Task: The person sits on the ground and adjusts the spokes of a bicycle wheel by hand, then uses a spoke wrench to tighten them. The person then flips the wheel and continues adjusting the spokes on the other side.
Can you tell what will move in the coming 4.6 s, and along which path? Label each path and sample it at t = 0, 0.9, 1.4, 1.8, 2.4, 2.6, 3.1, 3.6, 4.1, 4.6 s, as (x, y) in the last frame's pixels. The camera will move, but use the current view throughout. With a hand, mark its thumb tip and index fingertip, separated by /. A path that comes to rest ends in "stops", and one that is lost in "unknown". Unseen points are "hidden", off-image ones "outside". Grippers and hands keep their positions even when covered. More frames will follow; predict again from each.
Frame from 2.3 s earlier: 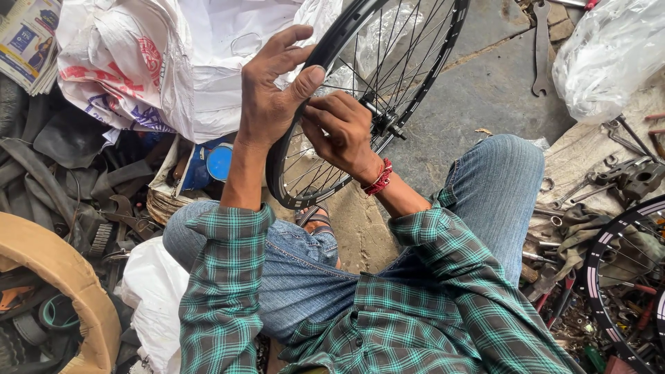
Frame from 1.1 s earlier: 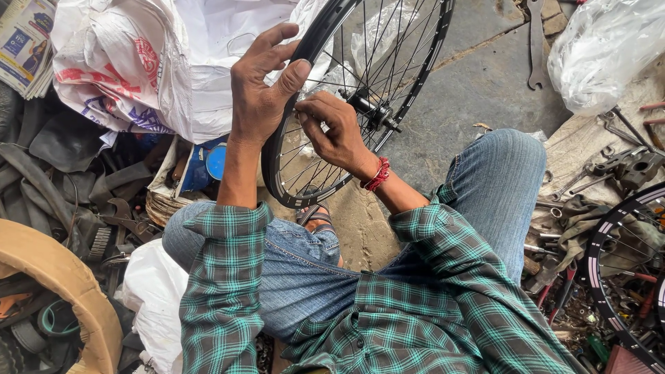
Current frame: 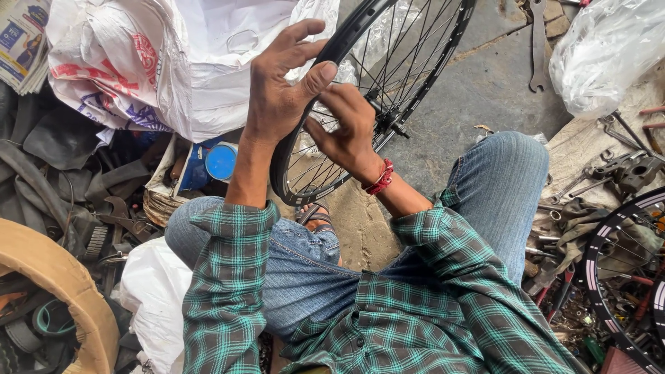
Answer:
left hand: (331, 75)/(331, 46) (328, 71)/(328, 43) (342, 126)/(350, 55) (332, 119)/(342, 53) (330, 109)/(333, 44) (328, 106)/(331, 42) (331, 111)/(333, 47) (331, 118)/(341, 54) (334, 110)/(336, 46) (333, 104)/(333, 43)
right hand: (307, 115)/(314, 97) (311, 110)/(311, 115) (372, 60)/(355, 63) (365, 58)/(358, 49) (335, 78)/(340, 64) (332, 72)/(331, 61) (332, 73)/(334, 63) (337, 75)/(347, 72) (333, 76)/(339, 66) (332, 69)/(340, 60)

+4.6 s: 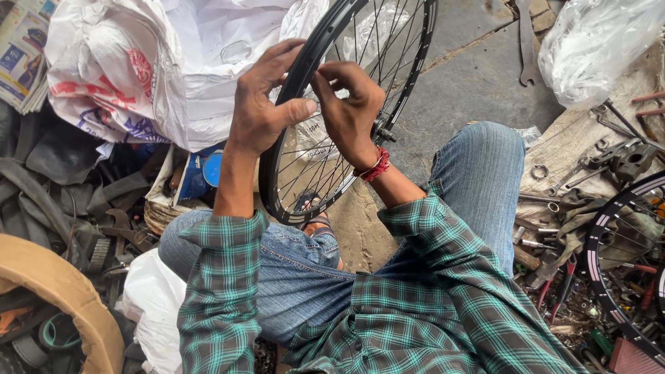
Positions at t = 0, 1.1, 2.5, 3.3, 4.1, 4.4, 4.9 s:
left hand: (312, 109)/(310, 50) (311, 109)/(309, 48) (286, 75)/(299, 50) (301, 86)/(313, 58) (294, 75)/(301, 56) (290, 77)/(299, 57) (299, 80)/(305, 58)
right hand: (312, 75)/(319, 65) (311, 77)/(310, 65) (296, 103)/(294, 91) (302, 105)/(310, 95) (304, 114)/(304, 96) (298, 102)/(297, 93) (296, 108)/(309, 95)

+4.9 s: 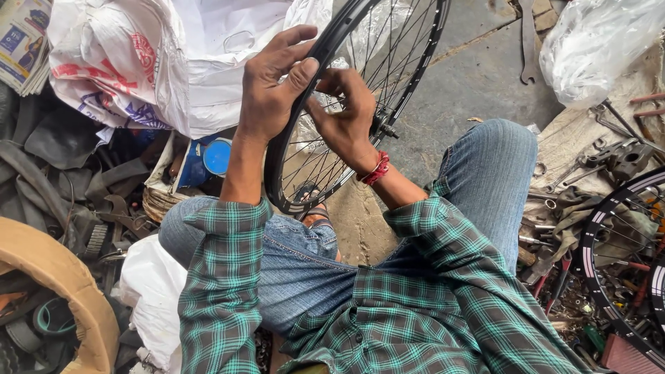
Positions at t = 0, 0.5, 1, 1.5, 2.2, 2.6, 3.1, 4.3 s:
black spoked bicycle wheel: (362, 105) (360, 107) (358, 107) (359, 105) (373, 101) (370, 91) (361, 99) (370, 105)
left hand: (313, 67)/(320, 45) (310, 67)/(318, 42) (307, 68)/(316, 45) (304, 68)/(312, 45) (300, 72)/(312, 51) (305, 74)/(318, 52) (296, 68)/(307, 48) (303, 65)/(313, 44)
right hand: (307, 96)/(321, 84) (314, 90)/(314, 91) (314, 90)/(313, 91) (313, 92)/(308, 87) (304, 99)/(305, 97) (306, 100)/(311, 94) (299, 121)/(307, 108) (293, 117)/(293, 110)

